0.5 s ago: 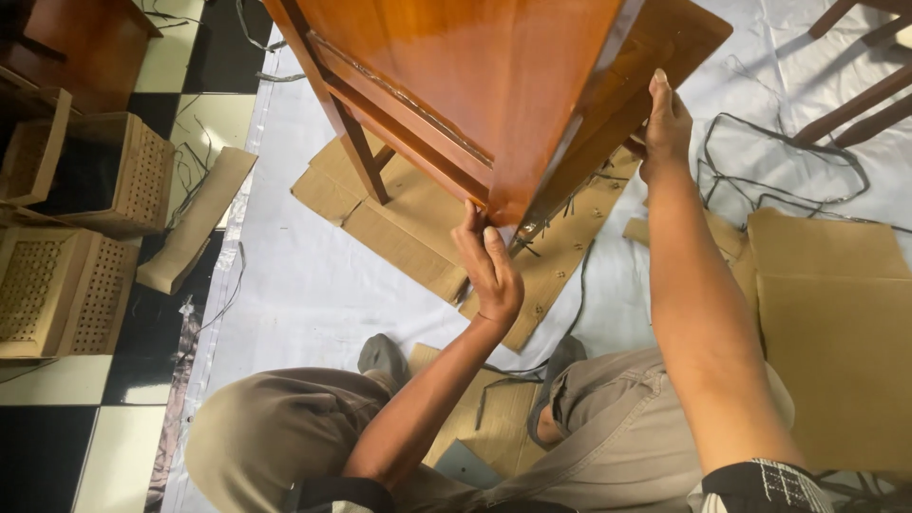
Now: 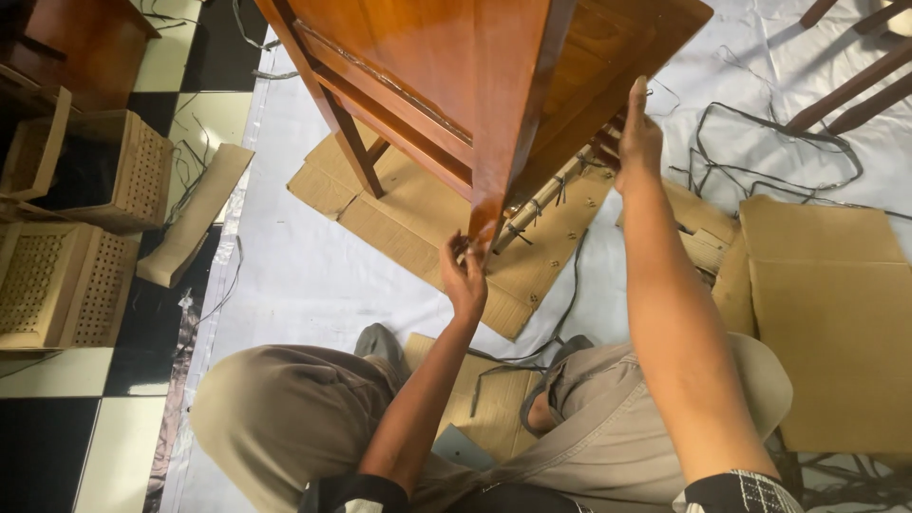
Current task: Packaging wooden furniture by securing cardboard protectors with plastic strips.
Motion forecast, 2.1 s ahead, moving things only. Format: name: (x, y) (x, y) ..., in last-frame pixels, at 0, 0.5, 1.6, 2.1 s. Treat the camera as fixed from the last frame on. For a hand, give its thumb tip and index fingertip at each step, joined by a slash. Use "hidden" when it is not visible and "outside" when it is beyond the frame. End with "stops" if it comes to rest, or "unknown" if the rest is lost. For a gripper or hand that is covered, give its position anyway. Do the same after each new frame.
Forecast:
black plastic strip: (573, 308) (573, 308) (601, 324) (670, 380)
left hand: (471, 251)/(461, 233) (500, 306)/(500, 303) (525, 318)/(525, 315) (574, 353)/(574, 351)
right hand: (646, 86)/(606, 112) (528, 288)/(526, 300) (605, 297)/(604, 292) (647, 372)/(645, 370)

